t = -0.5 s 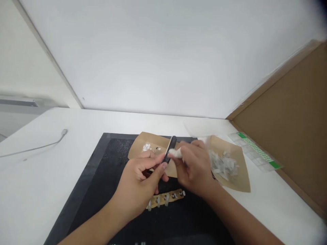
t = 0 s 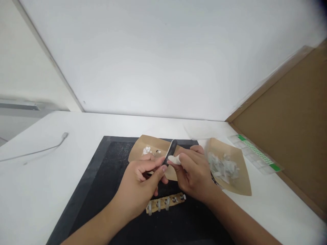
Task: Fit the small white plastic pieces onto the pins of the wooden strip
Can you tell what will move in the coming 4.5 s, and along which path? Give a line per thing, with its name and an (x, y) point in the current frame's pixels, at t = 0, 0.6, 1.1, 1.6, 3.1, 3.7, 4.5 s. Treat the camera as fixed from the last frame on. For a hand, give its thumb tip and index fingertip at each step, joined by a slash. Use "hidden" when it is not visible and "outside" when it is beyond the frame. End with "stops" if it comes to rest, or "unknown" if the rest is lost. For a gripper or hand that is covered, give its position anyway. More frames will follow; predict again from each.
black nail file: (168, 157) (170, 153) (159, 151) (158, 150) (168, 163) (168, 161) (164, 160)
small translucent plastic nail tip: (168, 162) (170, 159) (177, 153) (172, 163) (170, 167) (173, 155) (166, 162)
left hand: (171, 166)/(174, 161) (169, 164)/(173, 160) (161, 157)/(163, 148) (170, 160)/(174, 162) (173, 170)/(181, 163) (168, 167)/(168, 188) (165, 165)/(163, 185)
right hand: (173, 155)/(184, 168) (174, 156)/(182, 168) (179, 151)/(182, 156) (174, 163)/(178, 166) (177, 164)/(179, 171) (181, 156)/(184, 170) (174, 158)/(177, 169)

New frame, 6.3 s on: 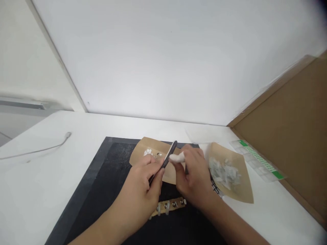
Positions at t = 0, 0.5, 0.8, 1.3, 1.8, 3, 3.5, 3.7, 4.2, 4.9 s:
black nail file: (165, 163) (164, 163) (166, 163) (168, 164) (168, 166) (139, 143) (124, 139) (122, 140) (128, 146) (121, 160)
small translucent plastic nail tip: (170, 160) (171, 156) (171, 161) (174, 159) (175, 162) (174, 162) (173, 162) (172, 163) (168, 165) (166, 172)
left hand: (163, 168)/(163, 185) (163, 168)/(162, 184) (166, 168)/(170, 177) (170, 169)/(177, 167) (169, 170)/(176, 172) (142, 146)/(135, 131) (125, 142)/(124, 131) (121, 144)/(124, 136) (127, 148)/(127, 146) (159, 160)/(168, 159)
right hand: (174, 159)/(177, 170) (175, 158)/(178, 169) (177, 158)/(180, 168) (178, 159)/(181, 162) (181, 159)/(182, 167) (177, 161)/(177, 162) (178, 162)/(176, 161) (177, 162)/(175, 162) (173, 164)/(171, 165) (170, 171)/(176, 174)

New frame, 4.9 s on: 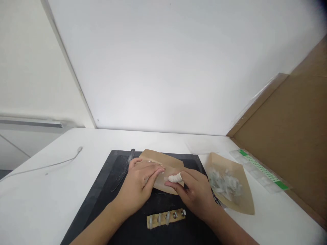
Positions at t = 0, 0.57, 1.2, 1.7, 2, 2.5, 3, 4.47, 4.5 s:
small translucent plastic nail tip: (166, 181) (168, 179) (170, 183) (169, 183) (169, 183) (170, 182) (171, 184) (164, 175) (165, 174)
left hand: (159, 170)/(167, 169) (168, 176)/(174, 178) (170, 180)/(171, 177) (169, 178)/(169, 182) (169, 178)/(170, 182) (168, 177)/(162, 170) (169, 180)/(160, 168) (162, 172)/(154, 167) (163, 173)/(155, 167)
right hand: (169, 180)/(175, 183) (173, 178)/(180, 188) (174, 184)/(183, 198) (173, 184)/(182, 199) (171, 184)/(182, 198) (172, 182)/(179, 193) (167, 186)/(168, 175) (177, 175)/(177, 175) (178, 174)/(177, 175)

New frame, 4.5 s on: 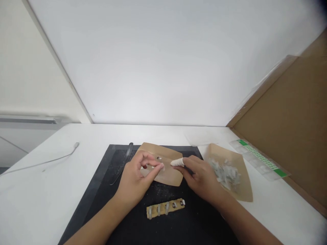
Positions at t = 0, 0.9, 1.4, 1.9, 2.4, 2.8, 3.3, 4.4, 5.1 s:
small translucent plastic nail tip: (163, 167) (168, 180) (177, 185) (177, 203) (176, 204) (176, 203) (176, 203) (177, 206) hidden
left hand: (161, 165)/(153, 160) (170, 176)/(159, 171) (164, 175)/(165, 178) (166, 185)/(169, 187) (166, 186)/(162, 196) (166, 189)/(162, 200) (166, 191)/(162, 201) (175, 208)/(172, 210) (183, 217)/(175, 211)
right hand: (177, 166)/(175, 167) (169, 185)/(173, 168) (177, 195)/(178, 177) (178, 217)/(179, 194) (177, 218)/(178, 197) (176, 220)/(178, 197) (176, 218)/(177, 197) (182, 228)/(184, 195) (187, 194)/(187, 184)

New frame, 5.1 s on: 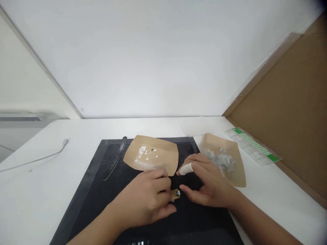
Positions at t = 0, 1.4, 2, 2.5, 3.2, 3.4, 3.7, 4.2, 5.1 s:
left hand: (177, 206)/(170, 201) (179, 197)/(171, 201) (178, 196)/(166, 201) (170, 181)/(166, 187) (157, 164)/(158, 172) (151, 161)/(154, 167) (149, 159)/(156, 162) (148, 165)/(166, 165) (145, 173)/(158, 175)
right hand: (182, 184)/(182, 175) (182, 187)/(182, 181) (186, 172)/(184, 175) (194, 160)/(182, 156) (186, 167)/(182, 167) (183, 171)/(187, 172) (192, 161)/(178, 161) (189, 166)/(183, 172) (178, 195)/(175, 197)

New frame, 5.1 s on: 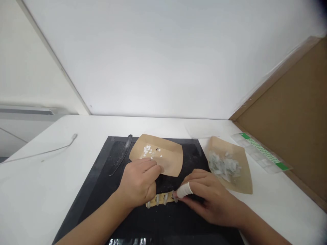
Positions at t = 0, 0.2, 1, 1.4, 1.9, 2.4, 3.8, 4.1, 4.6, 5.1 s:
right hand: (183, 196)/(180, 197) (184, 198)/(181, 202) (177, 198)/(188, 204) (177, 198)/(188, 203) (176, 200)/(181, 198) (179, 200)/(179, 202) (187, 205)/(178, 207) (189, 209)/(178, 204) (190, 200)/(180, 196) (183, 201)/(185, 190)

